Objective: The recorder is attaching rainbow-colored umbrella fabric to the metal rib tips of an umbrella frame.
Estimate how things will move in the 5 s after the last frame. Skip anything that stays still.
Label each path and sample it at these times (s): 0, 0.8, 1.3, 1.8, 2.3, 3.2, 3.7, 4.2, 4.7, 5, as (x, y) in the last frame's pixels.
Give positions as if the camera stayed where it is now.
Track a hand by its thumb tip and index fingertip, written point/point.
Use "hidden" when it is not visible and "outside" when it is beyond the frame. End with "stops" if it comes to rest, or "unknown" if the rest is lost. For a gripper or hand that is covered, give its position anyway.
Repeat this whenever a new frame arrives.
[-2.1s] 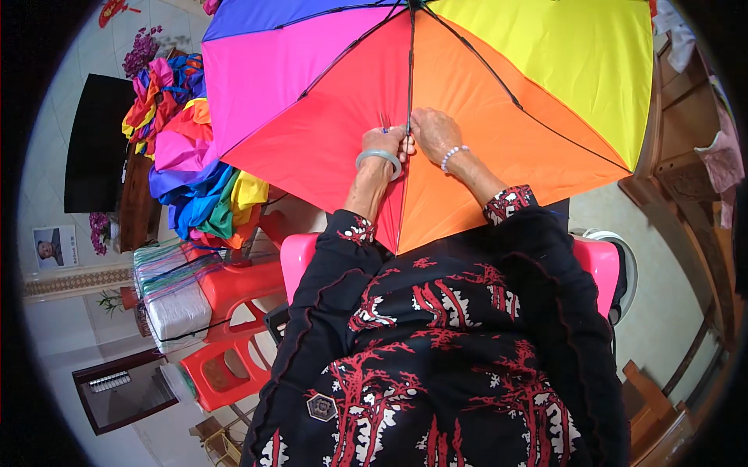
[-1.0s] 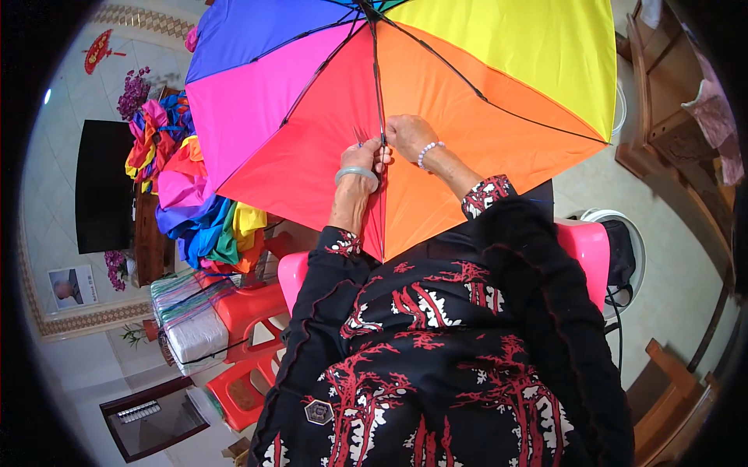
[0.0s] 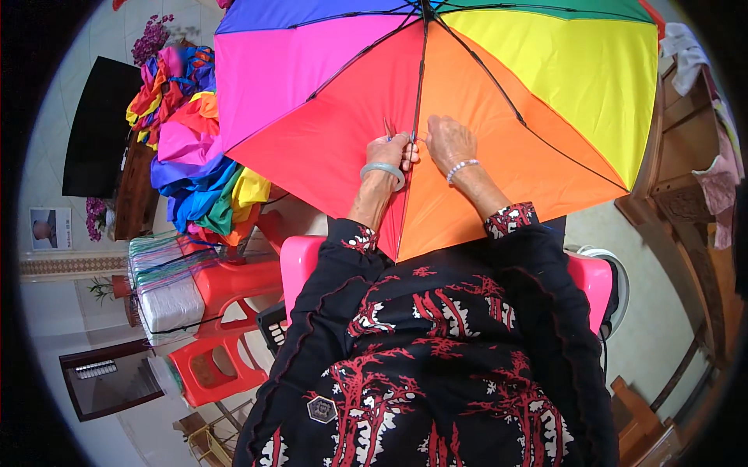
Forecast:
small thread snips: (389, 130) (388, 131) (394, 130) (383, 134) (385, 131) (387, 132) (391, 130) (397, 132) (408, 130) (406, 128)
sewing needle with thread: (422, 140) hidden hidden hidden hidden hidden (435, 125) (428, 133) (420, 116) hidden
right hand: (432, 130)/(438, 129) (422, 132)/(427, 135) (424, 133)/(430, 134) (427, 140)/(434, 141) (427, 136)/(433, 138) (425, 133)/(429, 143) (441, 122)/(442, 130) (433, 114)/(433, 122) (425, 110)/(429, 115) (435, 107)/(436, 111)

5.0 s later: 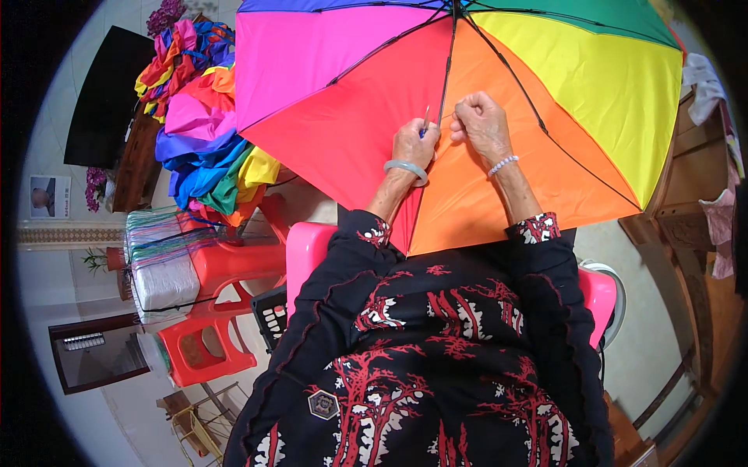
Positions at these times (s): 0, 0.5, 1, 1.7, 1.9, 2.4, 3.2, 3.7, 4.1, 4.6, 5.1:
rainbow umbrella: (453, 86) (452, 89) (452, 89) (452, 91) (452, 88) (451, 87) (450, 86) (453, 77) (455, 63) stops
small thread snips: (424, 124) (415, 120) (417, 120) (411, 119) (411, 119) (414, 120) (422, 123) (430, 120) (430, 126) (426, 125) (429, 95)
sewing needle with thread: hidden hidden hidden hidden hidden (441, 127) (444, 134) (463, 127) (459, 116) (461, 104) (452, 106)
left hand: (435, 129)/(432, 135) (431, 127)/(431, 134) (431, 127)/(431, 134) (430, 127)/(430, 135) (432, 128)/(430, 135) (434, 129)/(432, 135) (441, 131)/(437, 138) (436, 132)/(429, 137) (417, 136)/(414, 130) (411, 125)/(407, 128) (450, 110)/(442, 113)
right hand: (457, 106)/(458, 110) (444, 127)/(445, 130) (448, 135)/(452, 136) (446, 130)/(444, 122) (445, 129)/(440, 121) (446, 124)/(446, 127) (453, 123)/(457, 128) (481, 120)/(484, 122) (479, 105)/(481, 110) (470, 97)/(470, 104) (466, 99)/(463, 104)

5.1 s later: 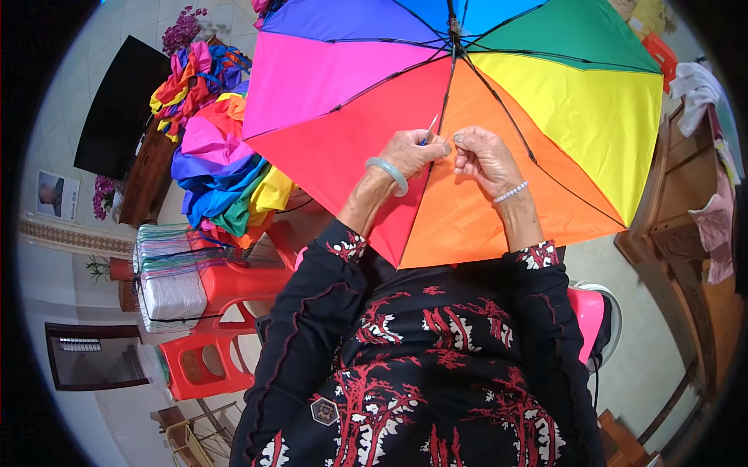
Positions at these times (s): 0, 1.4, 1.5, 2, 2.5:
rainbow umbrella: (452, 98) (521, 67) (519, 67) (491, 78) (439, 83)
small thread snips: (429, 131) (688, 145) (674, 139) (473, 178) (434, 200)
left hand: (448, 145)/(441, 148) (673, 144)/(669, 136) (662, 143)/(660, 135) (499, 183)/(505, 170) (420, 201)/(419, 192)
right hand: (462, 135)/(460, 139) (526, 151)/(515, 149) (525, 135)/(514, 134) (651, 57)/(643, 55) (608, 195)/(594, 187)

